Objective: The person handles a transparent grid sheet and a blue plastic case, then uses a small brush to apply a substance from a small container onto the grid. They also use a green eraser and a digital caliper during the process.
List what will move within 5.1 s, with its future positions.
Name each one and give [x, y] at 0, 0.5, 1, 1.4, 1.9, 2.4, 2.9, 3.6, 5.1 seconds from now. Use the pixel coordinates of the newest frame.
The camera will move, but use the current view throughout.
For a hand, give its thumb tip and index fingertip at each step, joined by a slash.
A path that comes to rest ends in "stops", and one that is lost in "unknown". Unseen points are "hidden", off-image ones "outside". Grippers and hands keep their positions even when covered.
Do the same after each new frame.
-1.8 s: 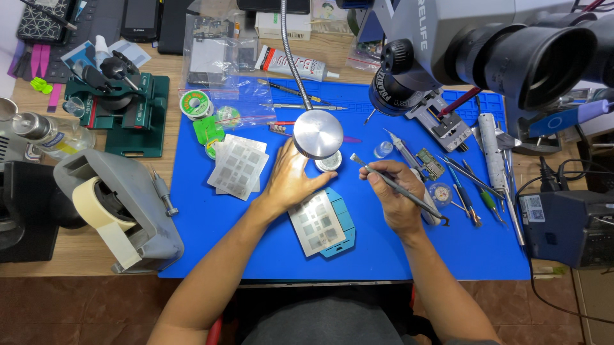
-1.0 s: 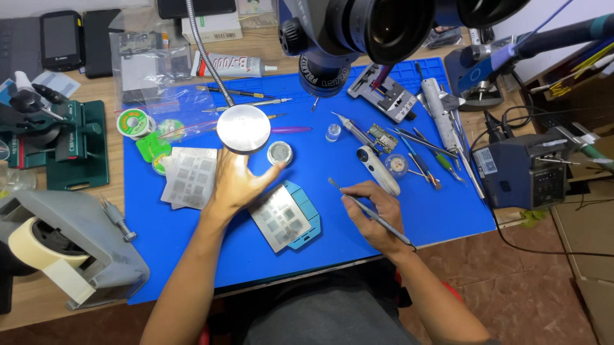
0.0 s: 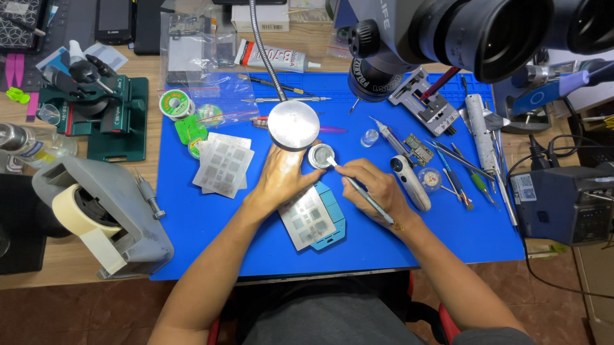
metal spatula tool with flat tip: [363, 194] [365, 200] [377, 208] [411, 231] [361, 228] [343, 240] [333, 256] [357, 270] [361, 268]
left hand: [324, 170]/[321, 138] [321, 171]/[321, 143] [322, 171]/[316, 140] [306, 155]/[292, 153] [363, 202]/[379, 201] [348, 224]/[361, 218] [341, 250]/[352, 233] [365, 261]/[376, 250] [367, 255]/[379, 242]
right hand: [343, 177]/[336, 170] [347, 181]/[340, 177] [356, 186]/[349, 181] [399, 210]/[396, 202] [371, 225]/[371, 218] [479, 177]/[486, 164] [507, 193]/[502, 190] [518, 213]/[506, 200] [487, 129]/[484, 130]

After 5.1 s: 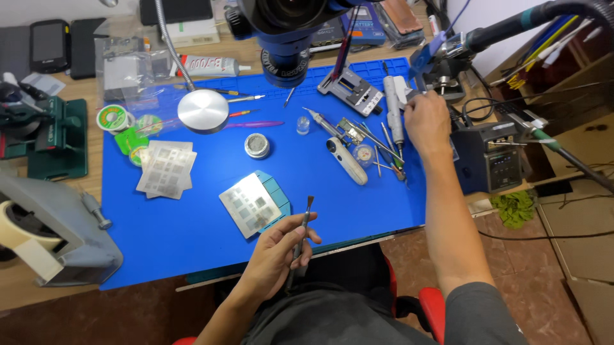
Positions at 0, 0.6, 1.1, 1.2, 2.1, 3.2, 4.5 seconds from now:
metal spatula tool with flat tip: [300, 241] [296, 244] [293, 241] [294, 242] [313, 225] [308, 230] [174, 268]
small dark grey scrap: [413, 96] [411, 96] [406, 99] [406, 99] [345, 189] [397, 155] hidden
left hand: [303, 228]/[316, 216] [298, 226]/[313, 212] [296, 224]/[310, 212] [297, 224]/[312, 211] [319, 202]/[327, 189] [313, 206]/[318, 189] [162, 247]/[161, 229]
right hand: [411, 106]/[410, 107] [417, 104]/[421, 101] [401, 110]/[407, 110] [401, 112]/[408, 110] [331, 183]/[331, 184] [383, 140]/[382, 141] [140, 141]/[123, 124]

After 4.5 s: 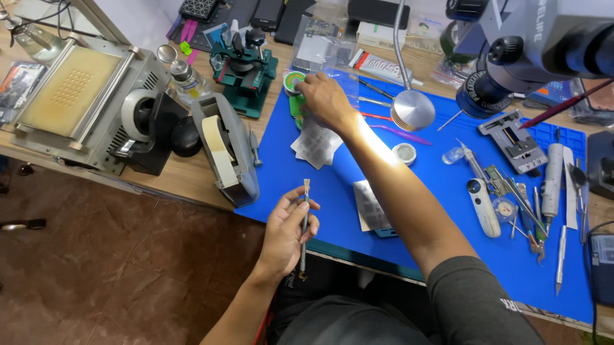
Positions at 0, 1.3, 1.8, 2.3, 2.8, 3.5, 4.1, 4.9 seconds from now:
metal spatula tool with flat tip: [305, 226] [310, 240] [303, 238] [304, 243] [305, 244] [306, 244] [326, 238] [322, 247]
small green square block: [296, 105] [329, 195] [332, 189] [321, 203] [322, 200] [323, 199] [365, 192] [344, 200]
left hand: [305, 204]/[307, 190] [314, 217]/[318, 198] [309, 215]/[313, 194] [311, 217]/[313, 196] [314, 216]/[317, 195] [316, 213]/[318, 193] [332, 216]/[339, 197] [328, 214]/[333, 198]
right hand: [304, 110]/[300, 92] [325, 199]/[332, 186] [325, 194]/[329, 186] [322, 206]/[318, 200] [323, 205]/[320, 197] [326, 202]/[324, 194] [367, 195]/[367, 184] [345, 207]/[342, 197]

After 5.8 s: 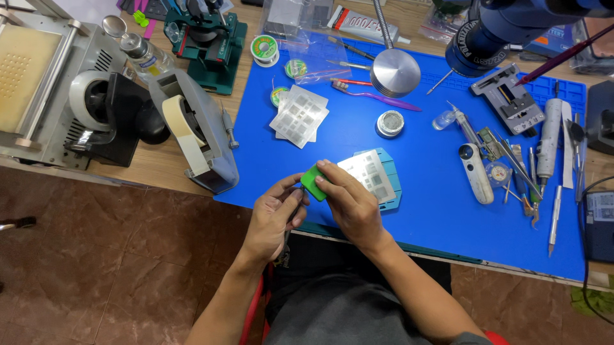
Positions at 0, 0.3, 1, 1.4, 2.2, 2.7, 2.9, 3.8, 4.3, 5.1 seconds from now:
metal spatula tool with flat tip: [290, 223] [289, 225] [286, 223] [288, 225] [286, 218] [269, 208] [343, 210] [461, 191] [444, 150] [450, 147]
small green square block: [315, 182] [314, 181] [314, 183] [314, 182] [339, 161] [274, 162] stops
left hand: [299, 191]/[304, 174] [299, 192]/[305, 176] [295, 192]/[301, 175] [297, 193]/[303, 177] [288, 192]/[294, 174] [255, 182]/[261, 171] [318, 183]/[323, 170] [391, 141]/[391, 110] [382, 138]/[396, 108] [387, 138]/[390, 111]
right hand: [321, 184]/[313, 178] [320, 182]/[309, 178] [321, 182]/[309, 179] [322, 182]/[310, 180] [337, 167]/[340, 151] [281, 175]/[276, 138] [327, 220]/[326, 195] [438, 169]/[436, 156] [415, 131]/[417, 122] [424, 122]/[426, 114]

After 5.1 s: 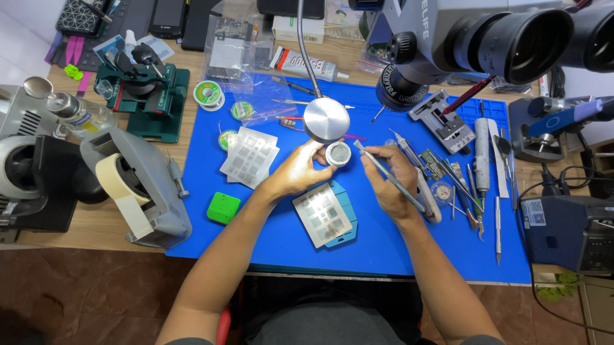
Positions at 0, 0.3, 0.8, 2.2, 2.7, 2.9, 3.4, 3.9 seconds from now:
metal spatula tool with flat tip: [390, 177] [384, 183] [370, 189] [385, 178] [373, 184] [370, 184] stops
right hand: [364, 156]/[365, 148] [360, 162]/[358, 156] [348, 169]/[347, 164] [354, 165]/[355, 162] [348, 165]/[350, 163] [347, 165]/[348, 164] stops

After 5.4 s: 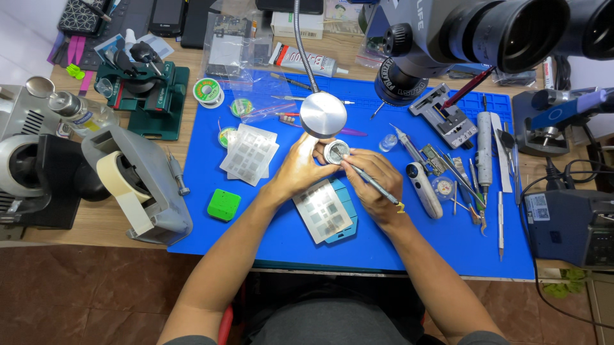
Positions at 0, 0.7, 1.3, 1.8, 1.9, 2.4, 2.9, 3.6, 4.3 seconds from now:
metal spatula tool with flat tip: [368, 179] [375, 183] [381, 181] [398, 199] [391, 215] [374, 222] [372, 222] [364, 229] [374, 232]
silver grid stencil sheet: [322, 211] [322, 211] [322, 211] [322, 211] [322, 211] [325, 208] [323, 213] [325, 214] [344, 213]
light blue plastic base plate: [345, 211] [345, 211] [345, 211] [345, 211] [345, 211] [347, 212] [346, 208] [348, 211] [352, 196]
left hand: [340, 167]/[332, 140] [341, 165]/[330, 137] [338, 162]/[328, 140] [328, 167]/[325, 138] [318, 164]/[314, 143] [310, 203]/[312, 173] [310, 193]/[316, 180] [309, 193]/[315, 183] [325, 215]/[322, 193]
right hand: [343, 161]/[345, 159] [348, 164]/[349, 162] [350, 165]/[353, 161] [369, 185]/[364, 178] [368, 196]/[361, 188] [353, 213]/[357, 192] [347, 212]/[351, 190] [336, 244]/[354, 199] [348, 246]/[367, 210]

